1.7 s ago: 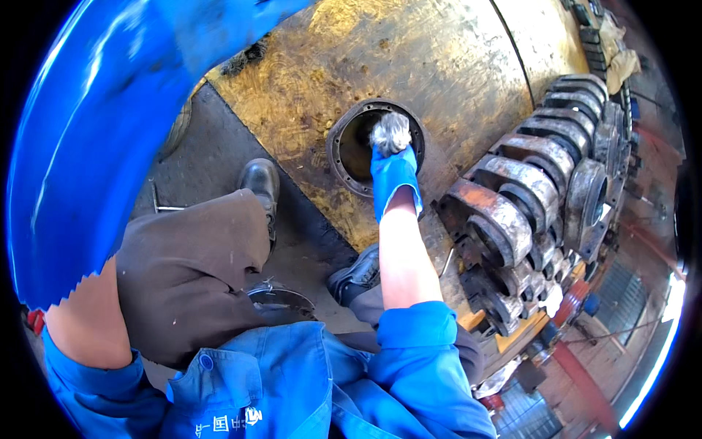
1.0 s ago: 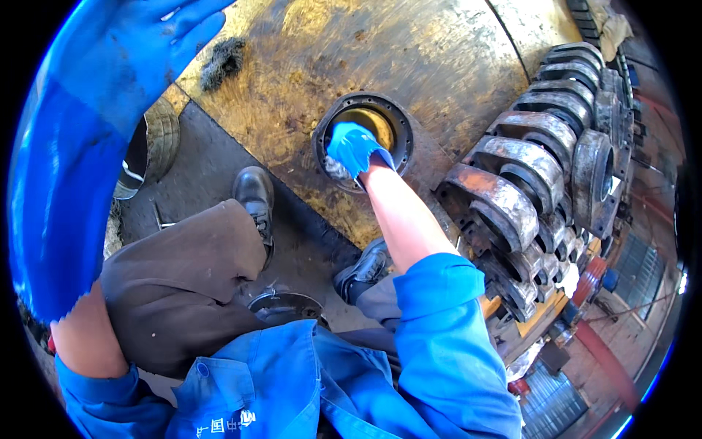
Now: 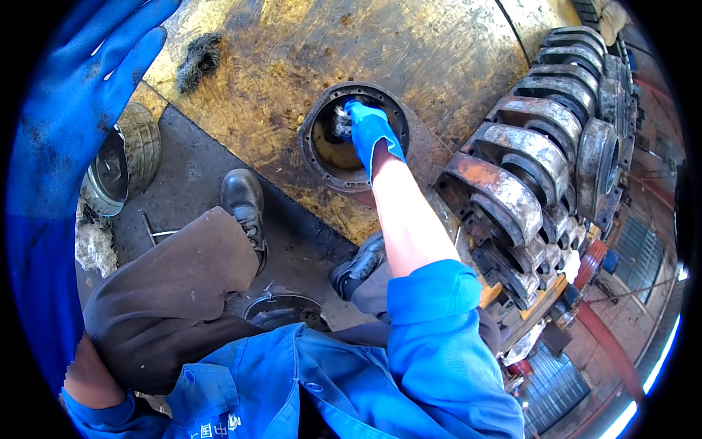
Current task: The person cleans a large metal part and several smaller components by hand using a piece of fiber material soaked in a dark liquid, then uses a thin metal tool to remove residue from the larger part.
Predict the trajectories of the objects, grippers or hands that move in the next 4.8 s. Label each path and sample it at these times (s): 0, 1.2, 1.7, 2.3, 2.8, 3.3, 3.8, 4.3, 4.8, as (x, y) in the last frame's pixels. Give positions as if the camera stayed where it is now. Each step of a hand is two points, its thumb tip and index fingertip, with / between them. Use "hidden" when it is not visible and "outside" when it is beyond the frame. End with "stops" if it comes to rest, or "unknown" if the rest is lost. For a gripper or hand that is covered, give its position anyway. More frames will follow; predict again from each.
wad of grey-white cotton fiber: (341, 122) (349, 113) (394, 116) (410, 89) (460, 13) (446, 143) hidden hidden hidden
thin bent metal wire hook: hidden hidden hidden hidden hidden hidden (159, 295) (174, 278) (156, 307)
right hand: (349, 101)/(343, 106) (341, 108)/(334, 110) (354, 134)/(358, 130) (348, 155)/(345, 152) (491, 68)/(496, 15) (440, 174)/(451, 144) (403, 177)/(383, 170) (391, 187)/(386, 183) (366, 190)/(366, 178)

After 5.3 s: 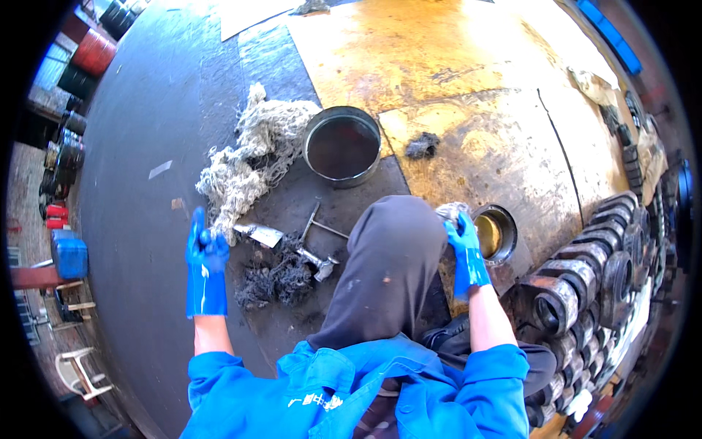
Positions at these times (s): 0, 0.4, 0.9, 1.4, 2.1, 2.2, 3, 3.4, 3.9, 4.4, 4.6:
wad of grey-white cotton fiber: (451, 214) (459, 219) (473, 227) hidden hidden hidden hidden hidden hidden hidden hidden
thin bent metal wire hook: (323, 252) (512, 183) (550, 275) (510, 284) (539, 277) (540, 279) (478, 271) stops
left hand: (187, 229)/(191, 214) (487, 181)/(492, 189) (507, 279)/(510, 291) (536, 265)/(539, 253) (540, 260)/(534, 265) (529, 243)/(522, 244) (540, 216)/(527, 216) (542, 218)/(529, 212) (547, 224)/(533, 222) stops
right hand: (437, 223)/(448, 213) (509, 203)/(499, 181) (520, 268)/(515, 253) (512, 283)/(503, 276) (519, 288)/(511, 280) (520, 289)/(511, 282) (472, 280)/(470, 292) (465, 276)/(460, 290) (471, 285)/(462, 297) (473, 287)/(459, 299) (470, 286)/(456, 298)

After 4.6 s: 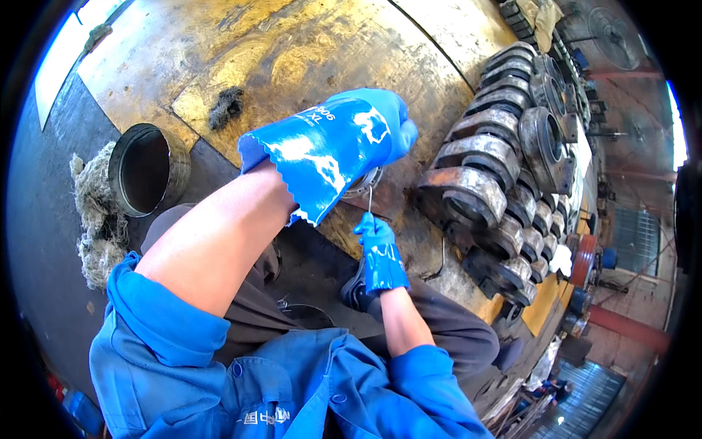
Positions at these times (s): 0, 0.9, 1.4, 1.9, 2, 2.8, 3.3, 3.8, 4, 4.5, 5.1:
thin bent metal wire hook: (371, 201) (359, 199) (376, 205) (369, 200) (370, 203) (351, 195) (368, 200) (369, 198) (355, 196) (395, 178) (404, 167)
left hand: (408, 129)/(387, 133) (412, 134)/(395, 136) (398, 124)/(380, 125) (404, 129)/(386, 130) (405, 128)/(387, 129) (389, 123)/(370, 123) (403, 129)/(387, 129) (387, 104)/(370, 109) (385, 98)/(370, 101) (380, 91)/(369, 95) (276, 185)/(261, 151)
right hand: (363, 219)/(356, 236) (366, 216)/(360, 234) (357, 211)/(352, 230) (365, 215)/(358, 234) (366, 213)/(360, 232) (355, 211)/(350, 228) (368, 216)/(363, 233) (365, 213)/(359, 231) (357, 211)/(353, 229) (395, 188)/(383, 207) (410, 188)/(399, 210)

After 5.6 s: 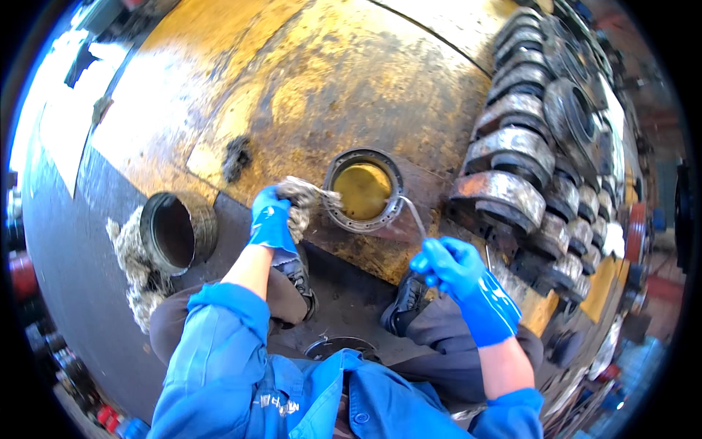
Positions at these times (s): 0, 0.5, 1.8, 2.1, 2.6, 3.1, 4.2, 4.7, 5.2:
wad of grey-white cotton fiber: (303, 201) (343, 201) (363, 184) (375, 206) (390, 188) (383, 217) (373, 215) (362, 180) (349, 175)
thin bent metal wire hook: (418, 219) hidden (525, 168) (530, 174) (530, 173) (528, 167) stops
left hand: (288, 197)/(289, 192) (331, 188)/(346, 188) (363, 188)/(362, 179) (363, 216)/(368, 207) (384, 204)/(387, 190) (369, 214)/(372, 205) (356, 223)/(357, 213) (360, 169)/(363, 161) (345, 170)/(349, 166)
right hand: (427, 242)/(420, 262) (370, 265)/(376, 270) (528, 190)/(523, 203) (525, 189)/(521, 201) (527, 190)/(523, 203) (526, 187)/(521, 198) stops

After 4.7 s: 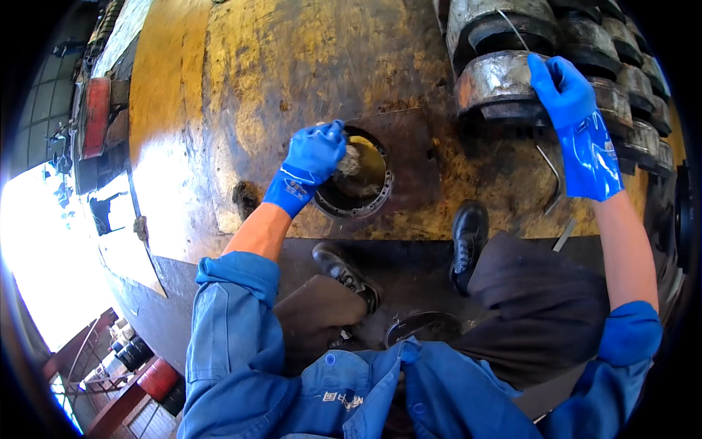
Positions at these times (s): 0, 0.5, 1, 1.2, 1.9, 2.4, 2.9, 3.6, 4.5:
wad of grey-white cotton fiber: (347, 159) (345, 152) (380, 161) (381, 159) (391, 156) (386, 159) (380, 152) (383, 177) (142, 245)
thin bent metal wire hook: (516, 32) (491, 20) (505, 28) (506, 27) (498, 25) (493, 32) (497, 28) (501, 28) (327, 174)
left hand: (336, 150)/(336, 140) (338, 151)/(340, 143) (380, 154)/(382, 155) (391, 172)/(387, 165) (391, 169)/(387, 167) (392, 170)/(393, 175) (389, 169)/(391, 163) (364, 176)/(365, 170) (106, 257)/(102, 222)
right hand: (529, 63)/(540, 82) (530, 56)/(539, 74) (557, 66)/(561, 85) (563, 67)/(565, 85) (560, 63)/(566, 86) (559, 60)/(565, 84) (559, 66)/(562, 86) (559, 64)/(566, 86) (348, 173)/(348, 193)

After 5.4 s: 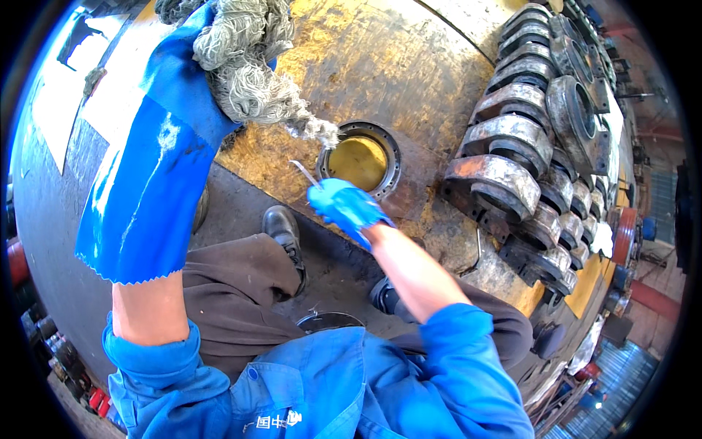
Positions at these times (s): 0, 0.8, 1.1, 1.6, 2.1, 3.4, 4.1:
wad of grey-white cotton fiber: (250, 66) (399, 88) (345, 157) (321, 191) (362, 156) (355, 192) (334, 184)
thin bent metal wire hook: (305, 173) (196, 183) (196, 183) hidden hidden hidden hidden
left hand: (175, 24)/outside (377, 154)/(363, 115) (254, 63)/(258, 43) (261, 47)/(266, 23) unknown
right hand: (309, 191)/(311, 199) (415, 101)/(373, 94) (383, 138)/(362, 148) (329, 176)/(334, 177) (388, 148)/(389, 145) (348, 174)/(349, 179) (335, 173)/(335, 175)

